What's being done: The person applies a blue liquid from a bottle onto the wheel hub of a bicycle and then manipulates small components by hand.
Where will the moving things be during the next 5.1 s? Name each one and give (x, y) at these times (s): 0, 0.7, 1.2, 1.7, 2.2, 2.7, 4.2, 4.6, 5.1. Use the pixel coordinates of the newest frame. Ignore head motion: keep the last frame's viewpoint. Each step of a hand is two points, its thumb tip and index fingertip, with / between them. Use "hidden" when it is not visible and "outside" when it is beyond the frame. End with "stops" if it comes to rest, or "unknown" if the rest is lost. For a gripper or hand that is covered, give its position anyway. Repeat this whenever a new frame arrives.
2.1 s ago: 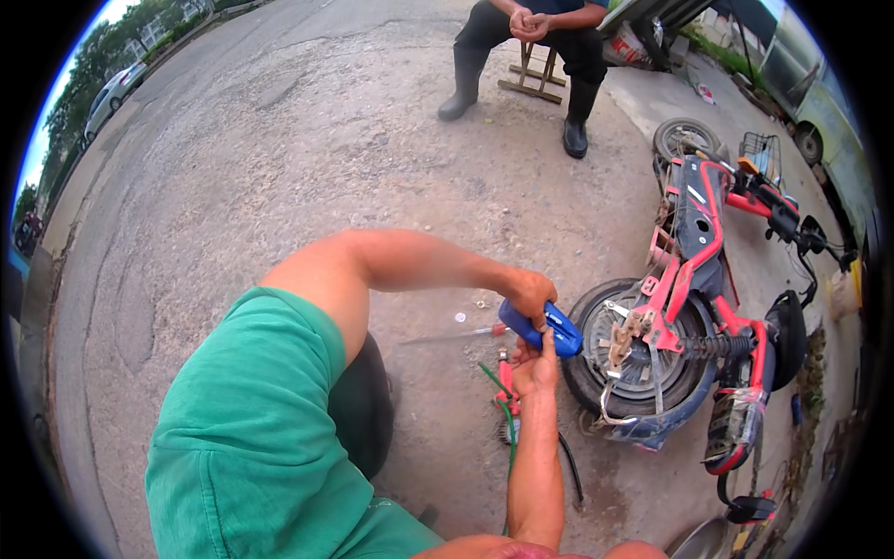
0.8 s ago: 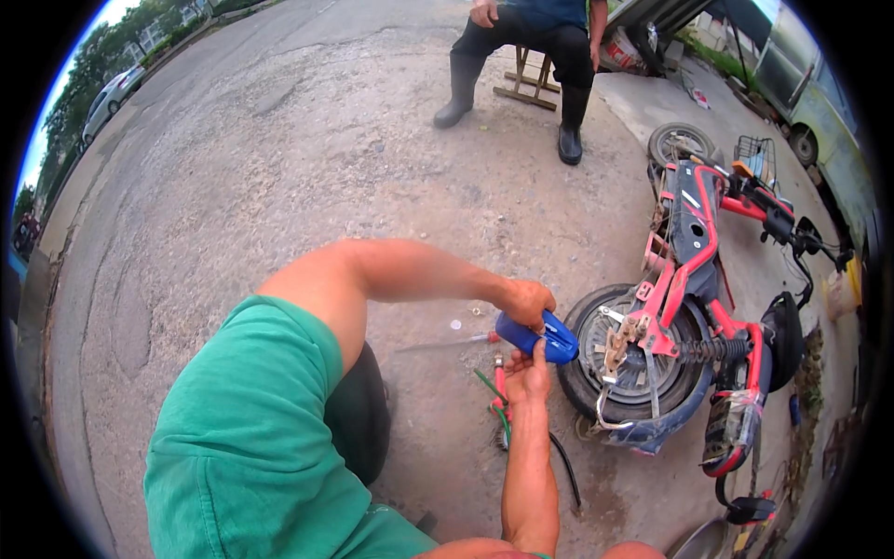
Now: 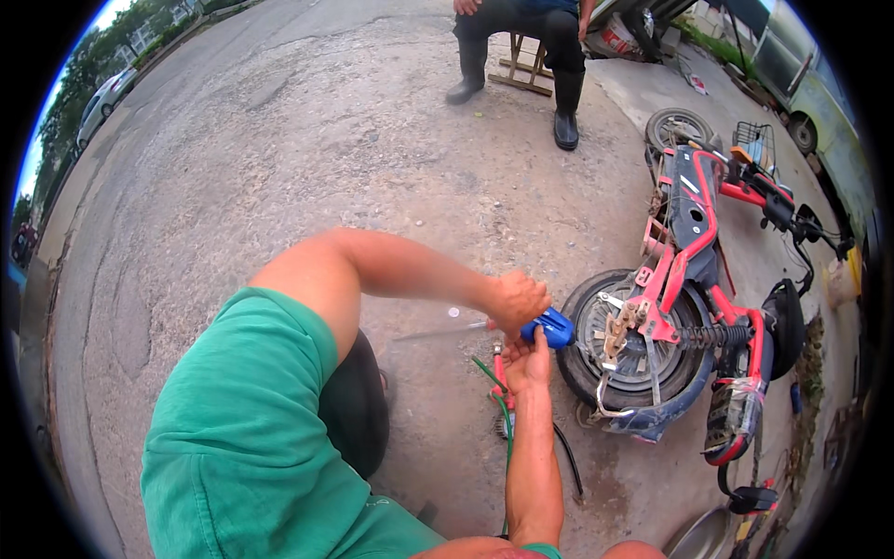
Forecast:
right hand: (543, 326)/(521, 329) (560, 320)/(519, 322) (560, 321)/(526, 324) (551, 323)/(528, 319) (549, 320)/(525, 318) (549, 321)/(521, 322) (554, 321)/(523, 320) (552, 320)/(527, 314) (543, 322)/(524, 316)

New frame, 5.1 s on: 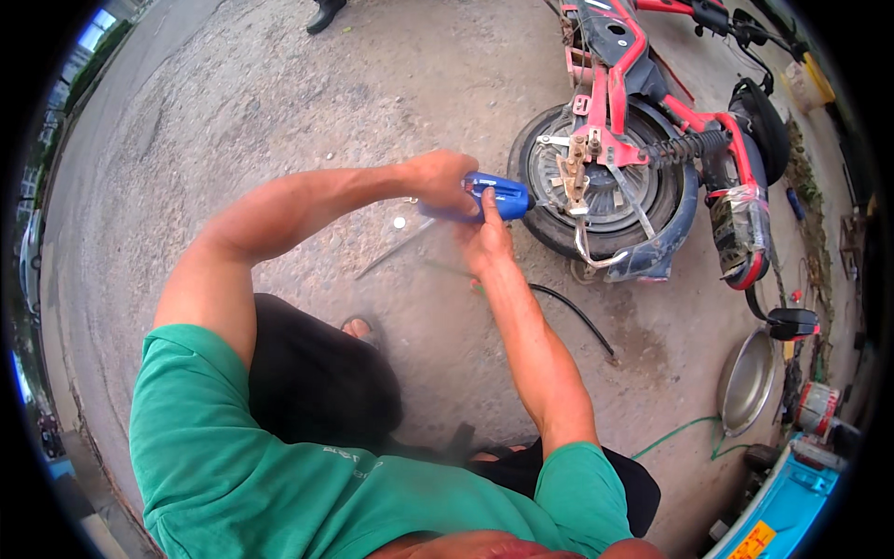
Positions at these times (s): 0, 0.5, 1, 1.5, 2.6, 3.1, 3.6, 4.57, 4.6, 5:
left hand: (471, 209)/(461, 185) (474, 197)/(463, 177) (480, 202)/(467, 181) (484, 207)/(476, 189) (467, 220)/(471, 185) (474, 223)/(474, 188) (479, 221)/(470, 194) (482, 214)/(477, 193) (480, 214)/(476, 192) (483, 225)/(469, 198)
right hand: (490, 192)/(469, 194) (494, 186)/(471, 193) (504, 190)/(479, 195) (500, 198)/(486, 200) (506, 185)/(477, 201) (508, 184)/(478, 199) (497, 188)/(480, 198) (511, 190)/(477, 200) (510, 189)/(476, 201) (511, 189)/(484, 196)

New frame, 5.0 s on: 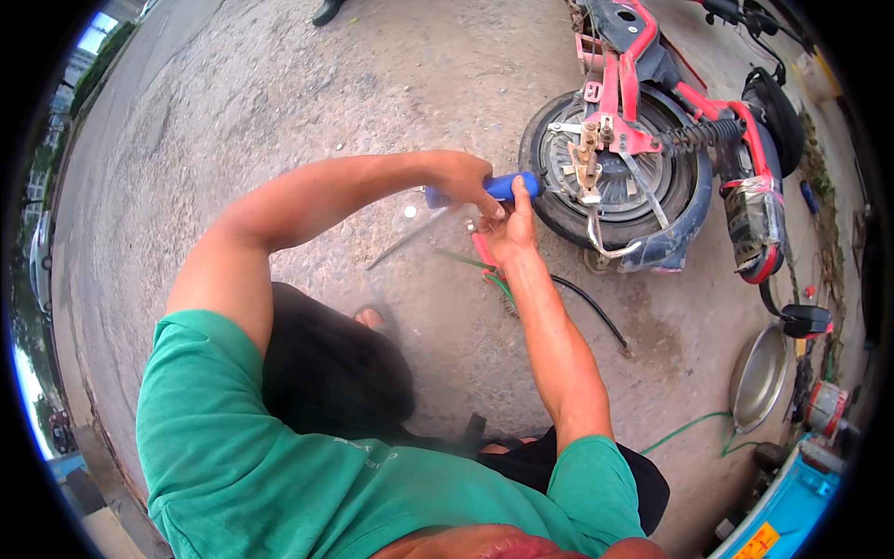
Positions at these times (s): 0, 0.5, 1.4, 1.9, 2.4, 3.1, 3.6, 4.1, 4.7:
blue plastic squeeze bottle with nozzle: (487, 189) (487, 200) (485, 192) (486, 190) (489, 196) (484, 199) (486, 203) (483, 199) (486, 207)
left hand: (494, 215)/(480, 187) (494, 214)/(487, 191) (460, 216)/(467, 172) (464, 203)/(467, 180) (479, 208)/(473, 186) (505, 199)/(492, 185) (503, 201)/(494, 190) (507, 190)/(493, 182) (517, 189)/(504, 185)

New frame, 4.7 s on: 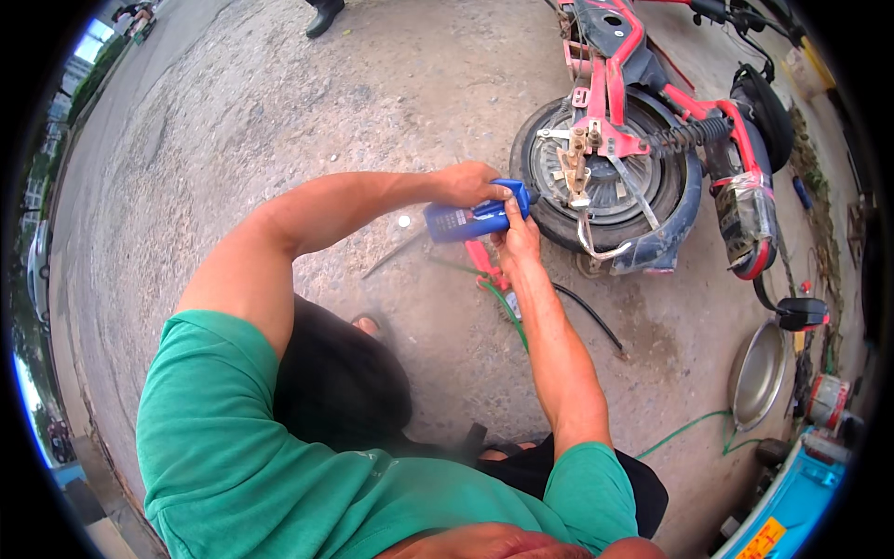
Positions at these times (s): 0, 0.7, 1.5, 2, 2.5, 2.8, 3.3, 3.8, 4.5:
blue plastic squeeze bottle with nozzle: (478, 214) (489, 199) (478, 205) (479, 212) (474, 212) (474, 210) (483, 192) (486, 181) (470, 199)
left hand: (508, 196)/(496, 192) (476, 221)/(486, 178) (486, 219)/(475, 190) (494, 212)/(487, 195) (484, 219)/(478, 205) (477, 218)/(479, 201) (473, 204)/(475, 191) (475, 185)/(475, 174) (455, 211)/(470, 197)
right hand: (510, 196)/(503, 196) (506, 196)/(491, 201) (508, 195)/(492, 199) (505, 198)/(493, 204) (505, 198)/(486, 201) (502, 199)/(484, 202) (542, 213)/(557, 204) (540, 213)/(563, 189) (537, 214)/(559, 196)

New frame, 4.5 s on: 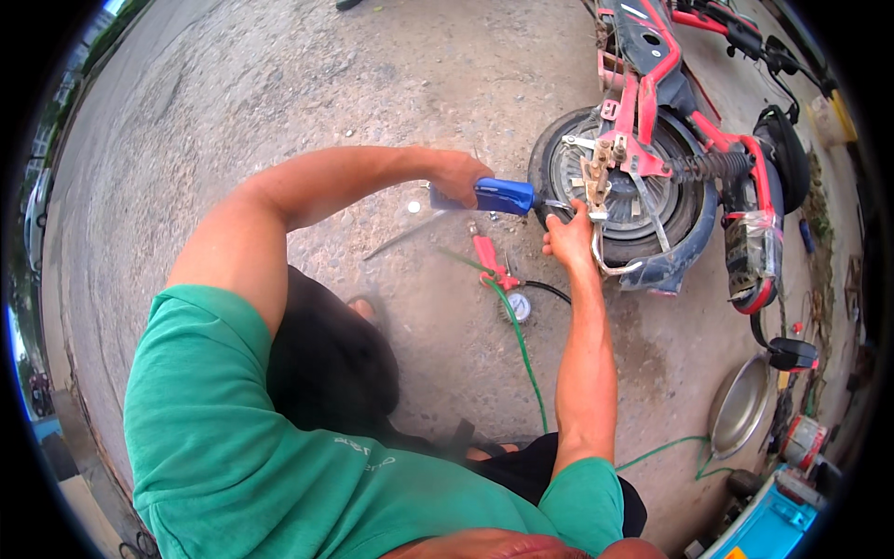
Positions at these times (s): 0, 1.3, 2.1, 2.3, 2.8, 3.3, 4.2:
blue plastic squeeze bottle with nozzle: (486, 194) (488, 219) (494, 213) (499, 214) (491, 202) (504, 195) (513, 184)
left hand: (470, 204)/(485, 192) (481, 242)/(486, 216) (499, 228)/(492, 211) (506, 227)/(502, 214) (494, 210)/(489, 195) (501, 218)/(515, 178) (495, 192)/(522, 171)
right hand: (551, 219)/(575, 204) (551, 215)/(572, 201) (541, 198)/(513, 197) (543, 193)/(518, 195) (530, 195)/(508, 197) (527, 212)/(520, 220) (564, 227)/(581, 204)

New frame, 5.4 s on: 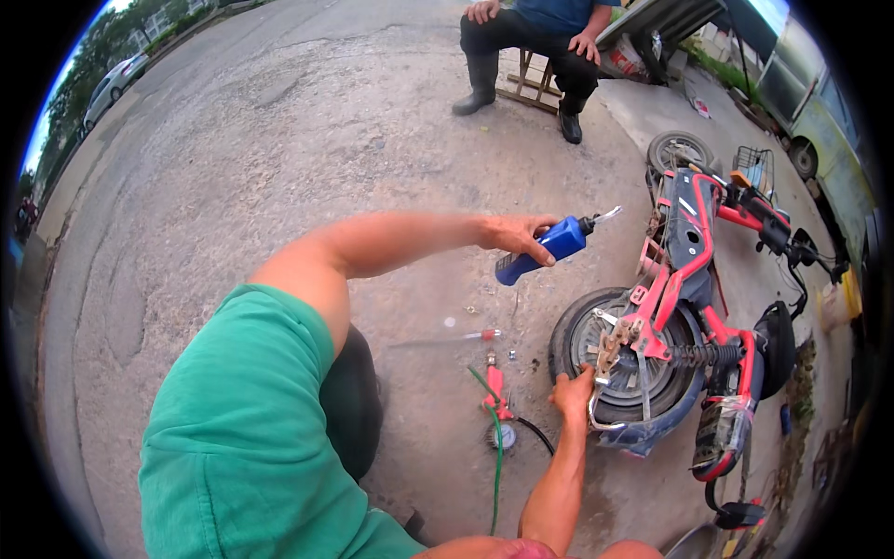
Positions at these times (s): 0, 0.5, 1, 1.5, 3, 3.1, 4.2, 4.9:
blue plastic squeeze bottle with nozzle: (542, 250) (518, 244) (586, 300) (567, 289) (586, 269) (596, 254) (568, 269) (584, 202)
left hand: (553, 265)/(561, 235) (545, 265)/(549, 247) (594, 322)/(606, 300) (587, 309)/(593, 286) (577, 313)/(587, 294) (599, 282)/(605, 267) (573, 289)/(571, 276) (588, 224)/(595, 209)

